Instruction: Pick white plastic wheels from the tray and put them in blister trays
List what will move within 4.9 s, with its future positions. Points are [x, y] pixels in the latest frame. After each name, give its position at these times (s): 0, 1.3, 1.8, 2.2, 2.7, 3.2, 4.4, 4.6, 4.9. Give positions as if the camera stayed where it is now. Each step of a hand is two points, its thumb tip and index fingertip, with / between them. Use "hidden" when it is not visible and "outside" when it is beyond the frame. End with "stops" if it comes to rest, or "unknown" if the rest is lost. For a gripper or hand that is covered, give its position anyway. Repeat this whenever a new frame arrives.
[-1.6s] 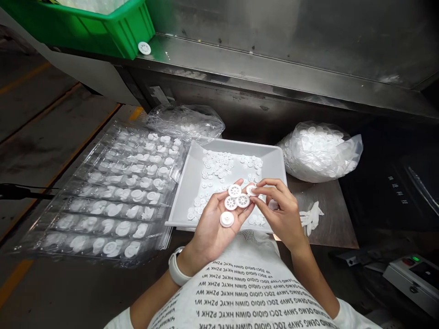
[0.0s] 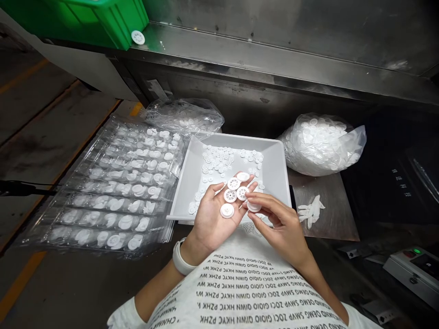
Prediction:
left hand: [230, 183]/[244, 173] [238, 188]/[249, 174] [236, 187]/[242, 173] [234, 188]/[240, 174] [230, 186]/[237, 172] stops
right hand: [252, 217]/[247, 203] [251, 189]/[253, 178] [255, 190]/[254, 176] [251, 191]/[254, 176] [251, 196]/[255, 179] [245, 203]/[250, 180] [250, 201]/[253, 180] [249, 201]/[252, 180] [259, 199]/[252, 188]

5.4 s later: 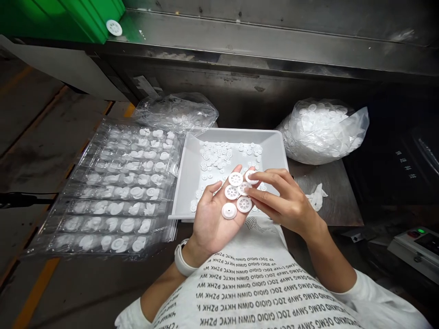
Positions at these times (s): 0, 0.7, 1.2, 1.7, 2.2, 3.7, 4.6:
handful of white plastic wheels: [239, 193] [239, 190] [239, 191] [237, 188] [236, 186] [238, 183] [242, 186]
single white plastic wheel: [229, 211] [229, 209] [228, 210] [227, 209] [226, 208] [234, 202] [237, 203]
left hand: [226, 179]/[240, 165] [226, 180]/[239, 167] [225, 181]/[238, 164] [225, 181]/[236, 165] [221, 183]/[233, 168] [235, 192]/[234, 165] [235, 195]/[238, 166]
right hand: [253, 199]/[242, 196] [269, 190]/[270, 188] [246, 211]/[244, 198] [250, 206]/[250, 194] [230, 219]/[229, 206] [242, 210]/[239, 204] [243, 214]/[240, 213]

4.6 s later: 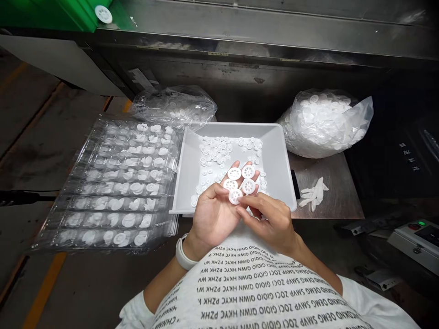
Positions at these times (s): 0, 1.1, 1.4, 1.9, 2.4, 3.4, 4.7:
single white plastic wheel: [235, 196] [237, 195] [236, 196] [236, 197] [239, 196] [272, 191] [263, 195]
left hand: [233, 188]/[236, 160] [232, 179]/[242, 162] stops
right hand: [242, 207]/[239, 206] [243, 207]/[238, 199] [243, 209]/[236, 203] [243, 210]/[236, 204] [243, 204]/[239, 193] [256, 185]/[257, 189] [259, 181]/[258, 191]

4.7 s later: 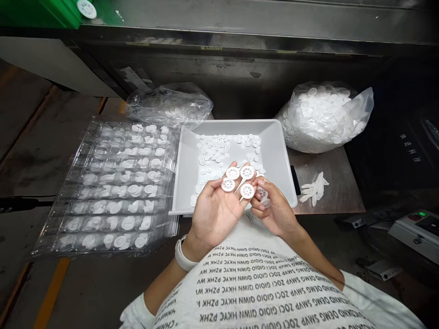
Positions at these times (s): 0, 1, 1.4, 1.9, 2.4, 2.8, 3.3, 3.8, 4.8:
handful of white plastic wheels: [239, 181] [233, 178] [229, 169] [266, 157] [262, 178] [268, 180] [271, 181] stops
left hand: [227, 177]/[236, 161] [226, 176]/[232, 162] [220, 166]/[224, 150] [271, 165]/[270, 131] [245, 171]/[224, 136] [270, 201]/[279, 191] [276, 208]/[277, 199] [274, 203]/[277, 191] [265, 193]/[264, 170]

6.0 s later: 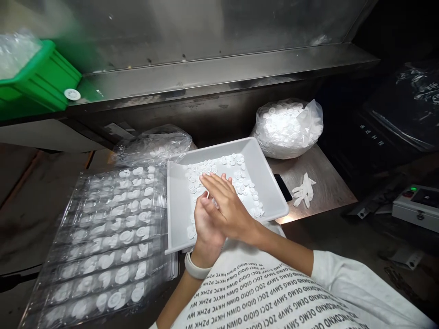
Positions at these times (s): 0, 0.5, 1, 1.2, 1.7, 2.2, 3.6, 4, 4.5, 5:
left hand: [208, 189]/[220, 176] [211, 195]/[216, 177] [216, 199]/[220, 178] [218, 200]/[221, 179] [219, 203]/[221, 177] [218, 205]/[219, 177] [216, 202]/[222, 182] [217, 202]/[224, 181] stops
right hand: [203, 199]/[198, 179] [222, 202]/[229, 176] [229, 201]/[229, 199] [232, 195]/[232, 191] [222, 220]/[237, 177] [224, 214]/[237, 177] [232, 205]/[229, 188] [233, 207]/[232, 186] stops

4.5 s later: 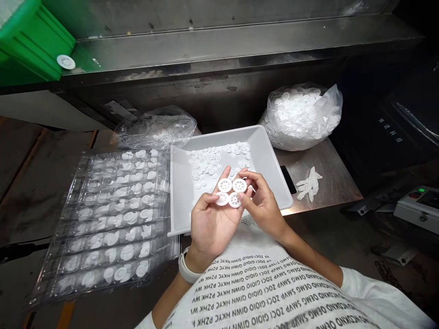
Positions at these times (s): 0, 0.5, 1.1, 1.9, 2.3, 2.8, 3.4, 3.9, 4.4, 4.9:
handful of white plastic wheels: [230, 192] [230, 192] [228, 193] [226, 194] [226, 194] [226, 193] [225, 193] [219, 197] [144, 204] [89, 198]
left hand: [224, 192]/[228, 169] [224, 193]/[229, 169] [219, 189]/[227, 168] [213, 186]/[222, 168] [219, 189]/[222, 168] [217, 189]/[223, 169] [216, 189]/[223, 169] [213, 190]/[217, 184] [144, 194]/[150, 196] [102, 190]/[98, 192]
right hand: [239, 196]/[239, 175] [238, 196]/[240, 174] [232, 211]/[230, 196] [229, 214]/[224, 196] [230, 213]/[222, 199] [230, 213]/[222, 197] [232, 219]/[229, 187] [236, 208]/[235, 183] [234, 196]/[233, 182] [236, 194]/[236, 183]

